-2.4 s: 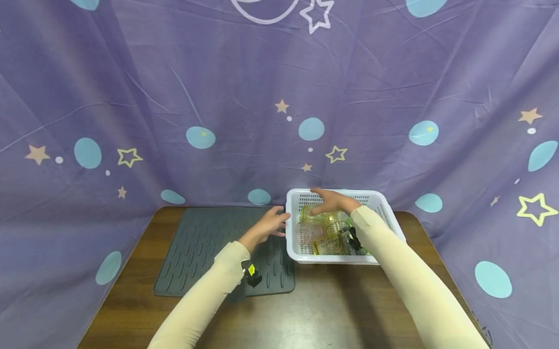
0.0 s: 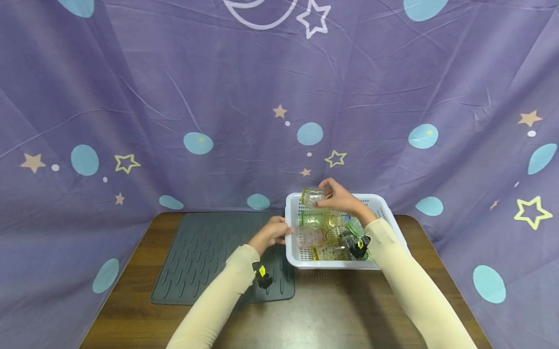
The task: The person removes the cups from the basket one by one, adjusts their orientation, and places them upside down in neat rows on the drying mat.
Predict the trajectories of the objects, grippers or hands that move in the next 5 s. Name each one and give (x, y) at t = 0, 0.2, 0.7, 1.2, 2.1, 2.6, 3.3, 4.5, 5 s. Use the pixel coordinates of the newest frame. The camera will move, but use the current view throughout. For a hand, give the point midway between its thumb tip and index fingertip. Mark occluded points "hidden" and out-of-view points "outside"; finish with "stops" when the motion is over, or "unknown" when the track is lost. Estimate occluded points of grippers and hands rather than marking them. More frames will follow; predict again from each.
amber translucent cup: (315, 198) (316, 191) (318, 185) (308, 191) (295, 204) (295, 204) (268, 205) (211, 213) (208, 217)
left hand: (286, 229) (286, 229) (286, 227) (277, 214) (280, 192) (282, 194) (255, 197) (207, 206) (203, 210)
right hand: (311, 196) (312, 190) (317, 180) (308, 187) (289, 198) (290, 198) (321, 185) (352, 209) (353, 213)

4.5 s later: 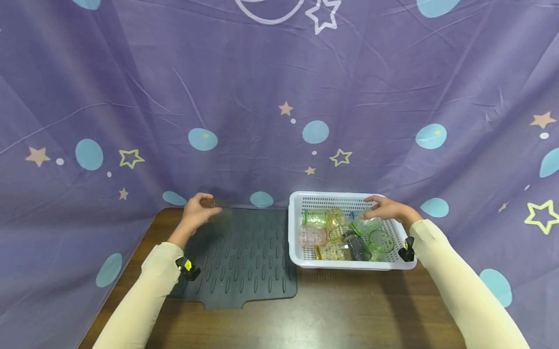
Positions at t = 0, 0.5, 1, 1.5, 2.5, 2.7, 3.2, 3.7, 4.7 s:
amber translucent cup: (214, 210) (211, 214) (206, 220) stops
green translucent cup: (367, 223) (365, 222) (365, 222) (366, 224) (365, 225) (363, 220) (352, 205) (346, 193) (321, 189)
left hand: (210, 203) (206, 207) (204, 214) (202, 217) (204, 216) (204, 216) (203, 216) (210, 203) (284, 177)
right hand: (356, 209) (357, 213) (358, 213) (358, 215) (359, 216) (356, 211) (346, 196) (344, 184) (321, 181)

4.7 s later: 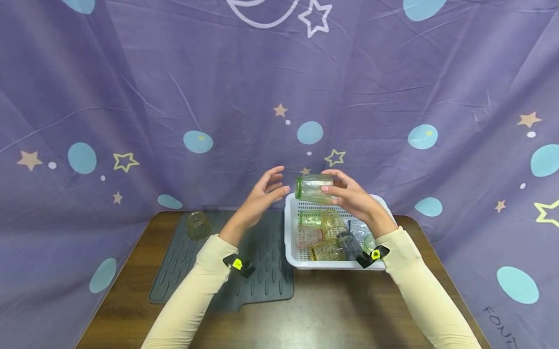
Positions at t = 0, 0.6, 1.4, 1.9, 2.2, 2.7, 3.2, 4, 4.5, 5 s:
green translucent cup: (315, 189) (304, 193) (297, 197) (277, 200) (265, 203) (254, 206) (246, 208) (232, 210) (229, 218) (227, 222)
left hand: (279, 178) (297, 187) (291, 191) (272, 195) (261, 198) (249, 200) (241, 203) (227, 206) (226, 214) (226, 218)
right hand: (316, 182) (305, 186) (302, 192) (312, 197) (327, 201) (345, 221) (358, 239) (361, 249) stops

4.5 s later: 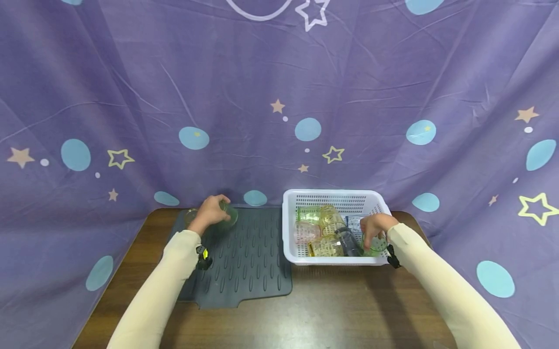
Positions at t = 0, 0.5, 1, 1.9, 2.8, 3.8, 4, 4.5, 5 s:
green translucent cup: (375, 243) (376, 244) (375, 244) (376, 244) (358, 203) (343, 189) (342, 187) (335, 187) (317, 187)
left hand: (223, 211) (223, 215) (222, 218) (223, 219) (224, 219) (225, 218) (228, 213) (243, 195) (256, 182)
right hand: (358, 243) (358, 243) (358, 243) (361, 241) (354, 200) (346, 186) (345, 184) (338, 184) (320, 184)

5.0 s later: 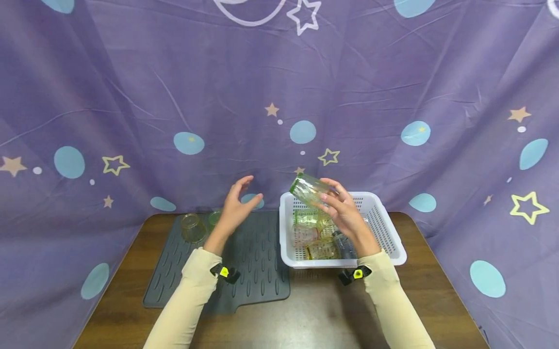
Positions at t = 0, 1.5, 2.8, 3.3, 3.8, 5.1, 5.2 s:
green translucent cup: (311, 192) (275, 198) (253, 207) (254, 215) (252, 217) (248, 221) (248, 221)
left hand: (251, 187) (260, 190) (248, 201) (250, 209) (248, 212) (244, 214) (244, 214)
right hand: (315, 188) (279, 191) (324, 198) (339, 207) (344, 212) (351, 226) (351, 226)

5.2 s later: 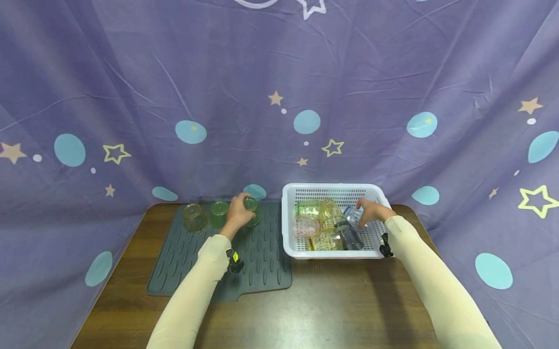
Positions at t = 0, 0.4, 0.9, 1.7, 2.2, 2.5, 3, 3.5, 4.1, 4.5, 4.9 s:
blue translucent cup: (355, 215) (354, 215) (355, 214) (354, 194) (338, 181) (325, 181) (310, 185) (300, 189) (280, 192) (257, 194) (230, 203)
left hand: (246, 205) (244, 207) (244, 208) (245, 199) (252, 189) (261, 181) (283, 178) (287, 181) (268, 183) (249, 188) (228, 199)
right hand: (353, 218) (351, 217) (350, 212) (354, 191) (341, 176) (331, 176) (313, 181) (304, 186) (308, 185) (316, 182) (325, 185)

